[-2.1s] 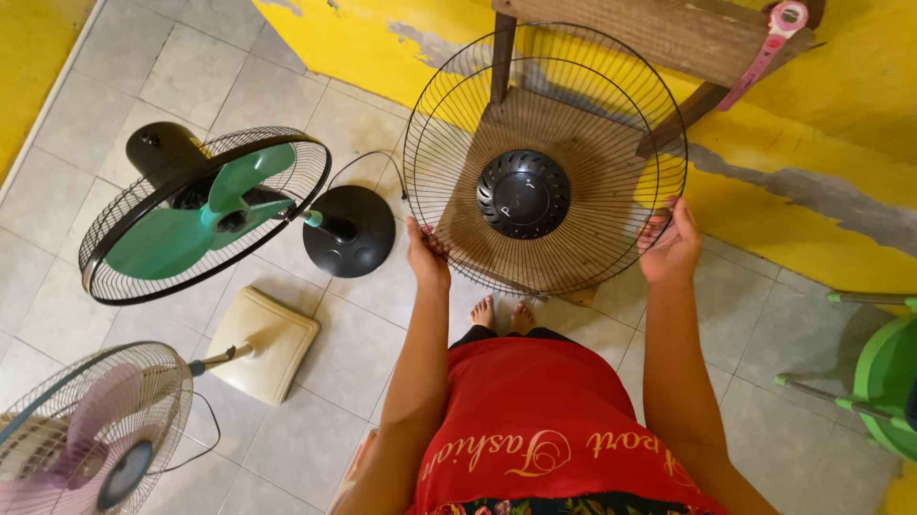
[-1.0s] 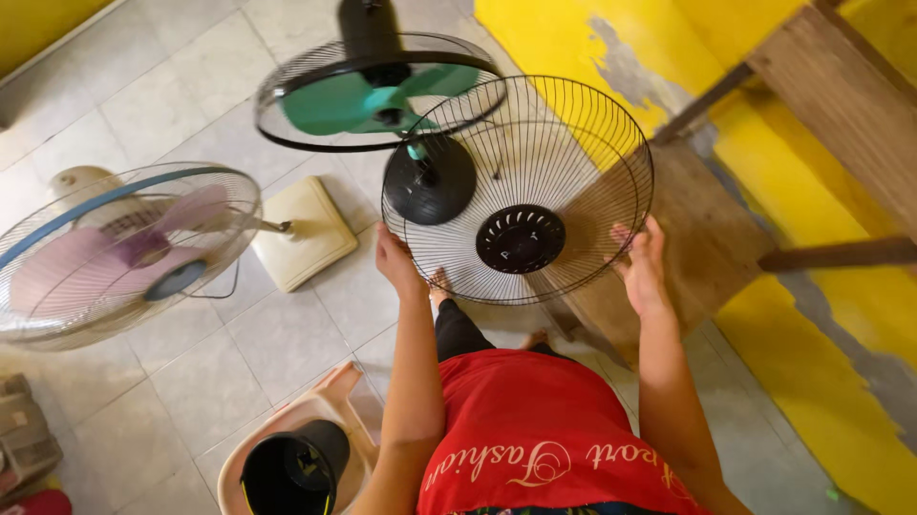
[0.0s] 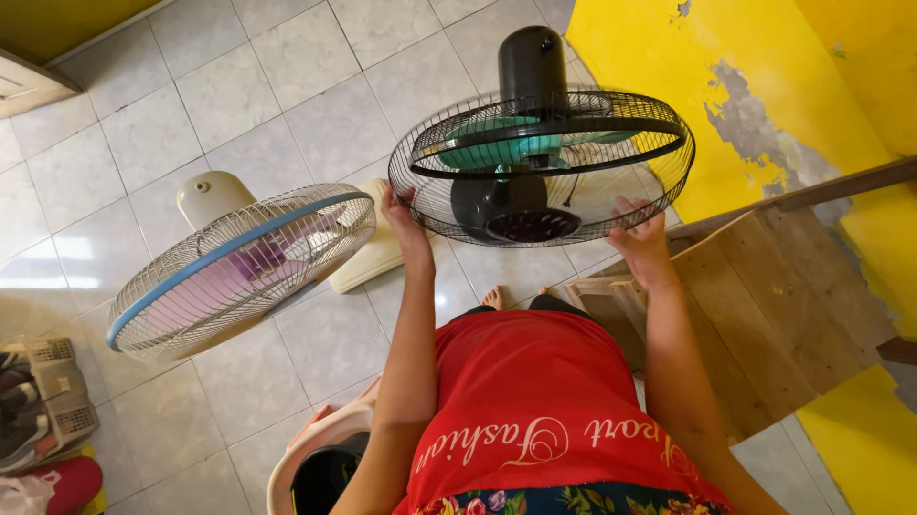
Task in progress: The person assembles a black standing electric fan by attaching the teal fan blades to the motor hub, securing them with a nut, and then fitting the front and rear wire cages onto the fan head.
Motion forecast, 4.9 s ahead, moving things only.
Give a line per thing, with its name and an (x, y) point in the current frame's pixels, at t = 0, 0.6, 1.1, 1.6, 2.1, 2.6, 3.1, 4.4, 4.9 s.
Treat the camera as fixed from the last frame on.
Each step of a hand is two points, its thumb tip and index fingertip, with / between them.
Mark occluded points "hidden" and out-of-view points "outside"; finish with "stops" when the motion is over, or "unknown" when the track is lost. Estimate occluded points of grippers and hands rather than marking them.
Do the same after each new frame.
black wire front fan cage: (537, 186) (525, 219) (527, 201) (531, 198) (533, 179) (535, 175) (545, 181) (549, 187) (549, 187)
left hand: (394, 205)/(393, 188) (381, 206)/(397, 184) (388, 193)/(398, 177) (391, 184)/(402, 168) (392, 176)/(408, 163) (396, 174)/(402, 164) (405, 176)/(405, 164) (441, 203)/(409, 163) (455, 211)/(411, 167)
right hand: (615, 234)/(639, 201) (609, 224)/(632, 179) (607, 206)/(612, 172) (619, 194)/(624, 169) (617, 187)/(615, 164) (617, 186)/(626, 148) (622, 192)/(624, 161) stops

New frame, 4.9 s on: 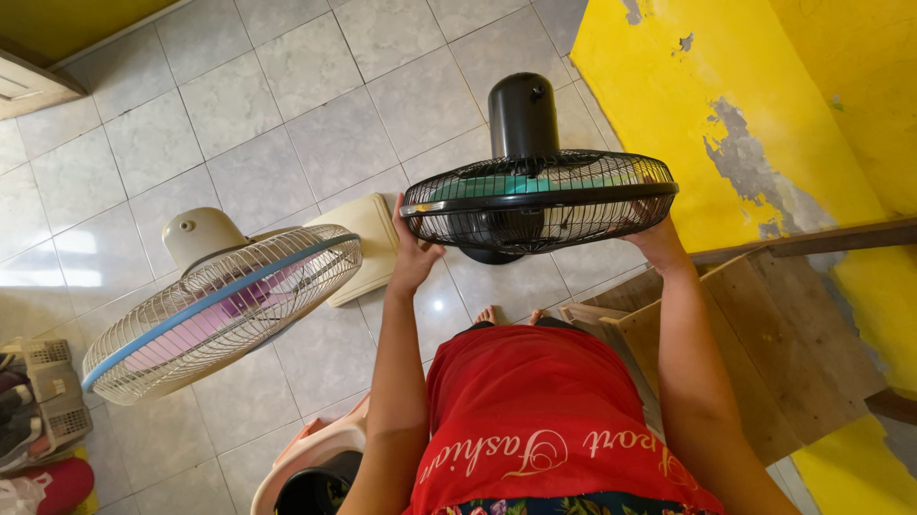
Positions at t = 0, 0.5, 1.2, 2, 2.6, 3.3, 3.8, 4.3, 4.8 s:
left hand: (445, 248)/(402, 200) (457, 261)/(392, 174) (435, 223)/(396, 162) (395, 230)/(437, 198) (382, 243)/(431, 212) (452, 274)/(411, 184) (398, 234)/(427, 214) (392, 232)/(420, 209) (382, 230)/(417, 210)
right hand: (611, 229)/(619, 196) (610, 232)/(628, 189) (612, 229)/(628, 188) (618, 225)/(628, 191) (620, 229)/(638, 187) (623, 235)/(644, 186) (619, 237)/(627, 202) (613, 231)/(618, 193) (626, 235)/(673, 165)

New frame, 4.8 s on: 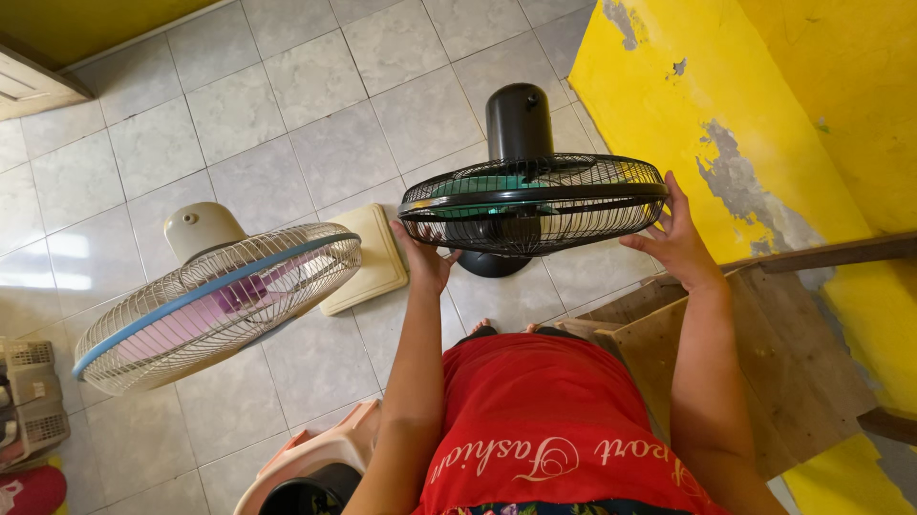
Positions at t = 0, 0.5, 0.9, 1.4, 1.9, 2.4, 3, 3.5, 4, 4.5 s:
black wire front fan cage: (534, 226) (528, 230) (528, 234) (533, 238) (534, 239) (534, 236) (525, 242) (535, 268) (609, 282) (618, 272)
black standing fan with teal blades: (529, 185) (529, 185) (529, 185) (529, 185) (529, 185) (529, 185) (529, 185) (529, 185) (545, 195) (545, 196)
left hand: (389, 227)/(422, 212) (388, 226)/(428, 206) (411, 225)/(442, 213) (413, 227)/(449, 213) (417, 226)/(449, 210) (412, 227)/(451, 211) (416, 234)/(447, 222) (421, 245)/(447, 247) (458, 210)/(457, 192) (441, 213)/(438, 196)
right hand: (626, 240)/(672, 176) (631, 228)/(660, 171) (629, 233)/(647, 175) (576, 221)/(586, 197) (574, 225)/(585, 207) (566, 227)/(575, 217) (565, 245)/(613, 194) (591, 269)/(619, 267) (652, 223)/(671, 205) (654, 215)/(664, 201)

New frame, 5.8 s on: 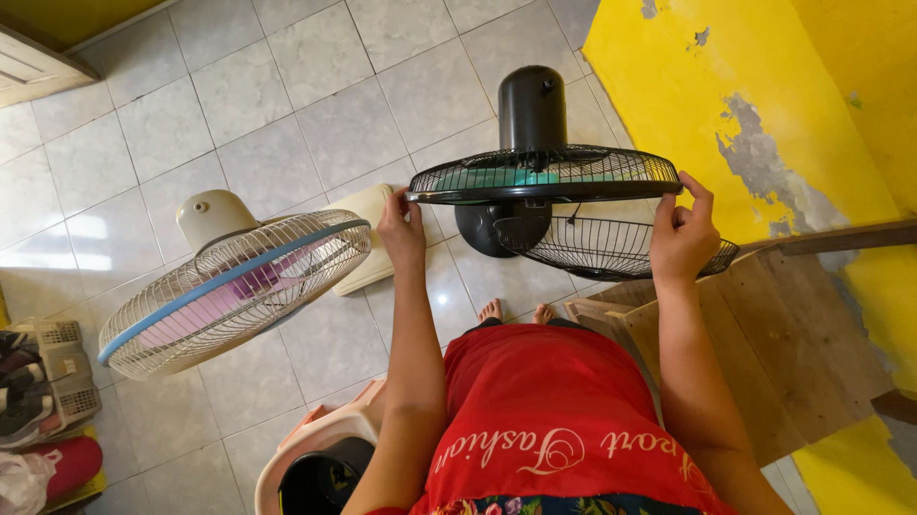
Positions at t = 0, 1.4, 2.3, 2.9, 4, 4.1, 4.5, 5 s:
black wire front fan cage: (613, 249) (616, 249) (577, 267) (520, 260) (606, 264) (611, 261) (605, 275) (547, 266)
black standing fan with teal blades: (539, 173) (536, 183) (505, 203) (491, 204) (541, 180) stops
left hand: (412, 199)/(405, 188) (417, 210)/(410, 206) (402, 215)/(394, 202) (399, 214)/(393, 200) (412, 202)/(407, 196) (410, 202)/(405, 197) (439, 237)/(430, 226) (424, 235)/(448, 236)
right hand: (668, 195)/(684, 176) (676, 198)/(683, 185) (617, 215)/(630, 183) (545, 205)/(547, 172) (666, 215)/(686, 194) (665, 211)/(683, 196) (665, 234)/(688, 220) (678, 218)/(698, 218)

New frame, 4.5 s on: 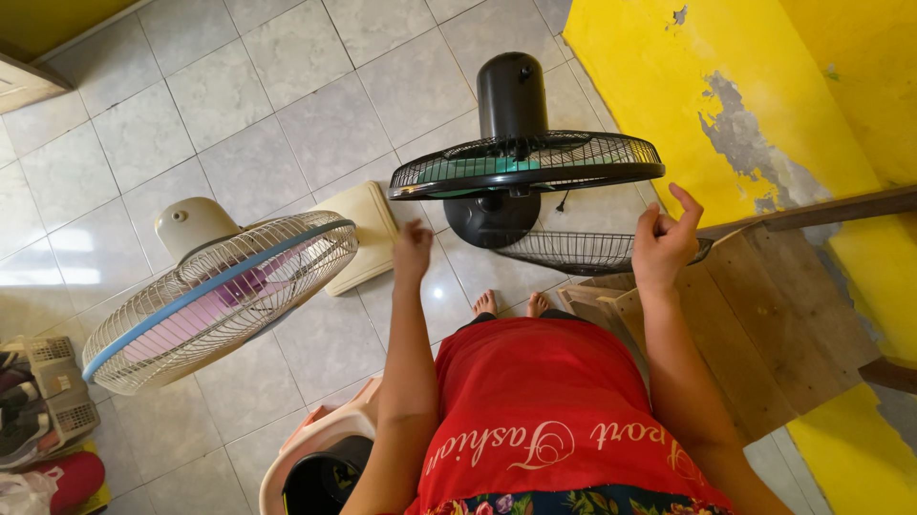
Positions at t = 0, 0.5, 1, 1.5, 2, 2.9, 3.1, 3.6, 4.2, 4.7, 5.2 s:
black wire front fan cage: (596, 253) (537, 250) (518, 226) (518, 220) (522, 217) (523, 208) (522, 207) (518, 209) (513, 212) stops
left hand: (428, 231)/(418, 220) (412, 230)/(437, 229) (396, 213)/(436, 213) (393, 210)/(431, 208) (394, 211)/(430, 210) (390, 209)/(424, 203) (389, 208)/(425, 202) (384, 210)/(421, 204) stops
right hand: (652, 206)/(674, 190) (662, 190)/(683, 188) (638, 196)/(641, 215) (629, 187)/(638, 211) (628, 176)/(640, 196) (619, 202)/(637, 186) (622, 199)/(656, 178) (635, 199)/(674, 168) (620, 216)/(653, 181) (634, 198)/(646, 169) (633, 200)/(643, 182)

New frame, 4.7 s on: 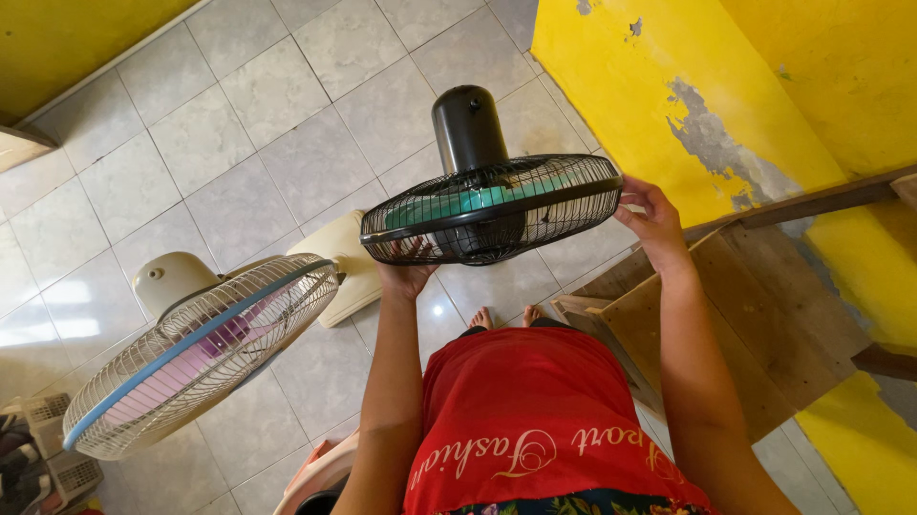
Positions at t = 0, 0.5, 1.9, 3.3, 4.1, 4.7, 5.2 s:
black wire front fan cage: (494, 232) (494, 230) (494, 229) (490, 233) (491, 240) (487, 251) (494, 226)
left hand: (378, 233)/(406, 225) (377, 235)/(405, 230) (376, 233)/(411, 235) (348, 235)/(371, 210) (350, 230)/(373, 214) (365, 242)/(377, 228) (365, 229)/(380, 215)
right hand: (615, 212)/(624, 182) (613, 214)/(623, 196) (624, 213)/(616, 200) (602, 217)/(606, 206) (615, 218)/(597, 211) (621, 222)/(601, 215) (617, 205)/(603, 196)

